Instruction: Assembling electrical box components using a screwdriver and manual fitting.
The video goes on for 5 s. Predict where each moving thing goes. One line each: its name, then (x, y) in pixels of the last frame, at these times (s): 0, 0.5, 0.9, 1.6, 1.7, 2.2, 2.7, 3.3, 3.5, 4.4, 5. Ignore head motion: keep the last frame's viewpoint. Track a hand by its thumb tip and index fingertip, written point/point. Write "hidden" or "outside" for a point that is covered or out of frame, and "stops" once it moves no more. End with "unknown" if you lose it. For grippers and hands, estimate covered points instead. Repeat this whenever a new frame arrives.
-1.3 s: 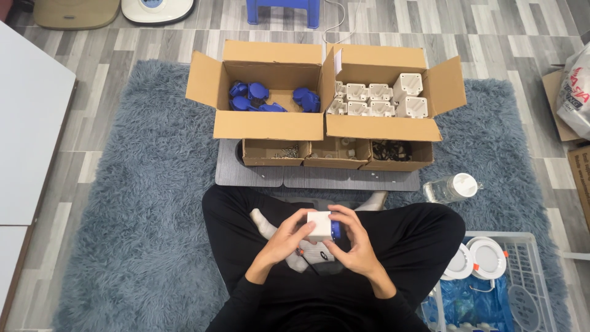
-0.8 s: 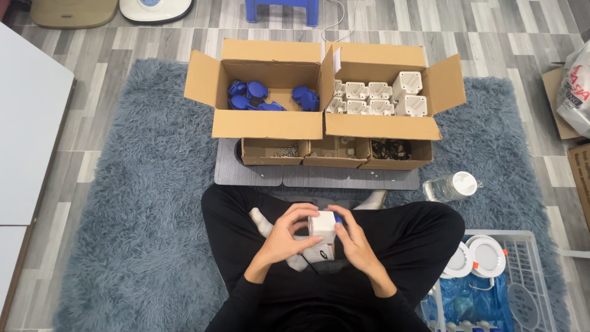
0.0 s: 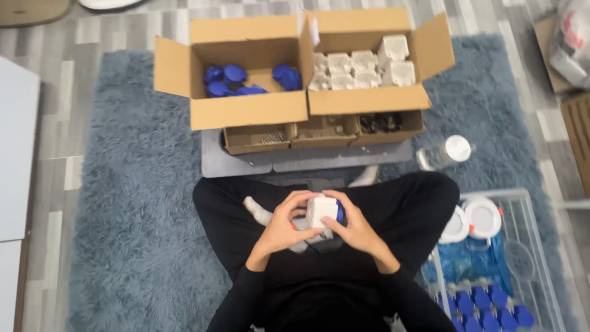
white electrical box with blue cap: (325, 212) (444, 225) (522, 285) (504, 285) (502, 284) (494, 289) hidden hidden hidden hidden hidden
blue socket with round cover: (235, 75) (235, 75) (235, 75) (235, 75) (235, 75) (235, 75) (235, 75) (239, 78) (241, 79) (252, 71) (276, 165)
left hand: (321, 233)/(317, 195) (319, 220)/(322, 195) (318, 212)/(319, 195) (309, 207)/(307, 196) (308, 207)/(306, 195) (306, 214)/(306, 201) (280, 122)/(279, 107) (250, 89)/(238, 69) (248, 86)/(241, 74) (250, 83)/(246, 70) (284, 179)/(277, 158)
right hand: (322, 223)/(324, 195) (428, 230)/(451, 214) (511, 288)/(529, 278) (498, 289)/(498, 275) (497, 288)/(495, 273) (491, 293)/(489, 282) (437, 215)/(442, 215) (329, 204)/(333, 202) (320, 208)/(323, 205) (313, 209)/(317, 207) (364, 142)/(362, 134)

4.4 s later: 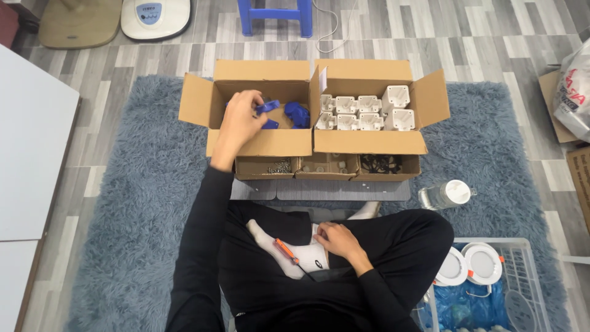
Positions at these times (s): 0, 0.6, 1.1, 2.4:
blue socket with round cover: (266, 107) (282, 199) (291, 209) (299, 203)
left hand: (264, 117)/(260, 105) (289, 212)/(284, 190) (304, 224)/(295, 203) (312, 217)/(303, 194)
right hand: (317, 238)/(321, 236) (368, 182)/(368, 172) (359, 165)/(369, 168) (370, 167)/(375, 164)

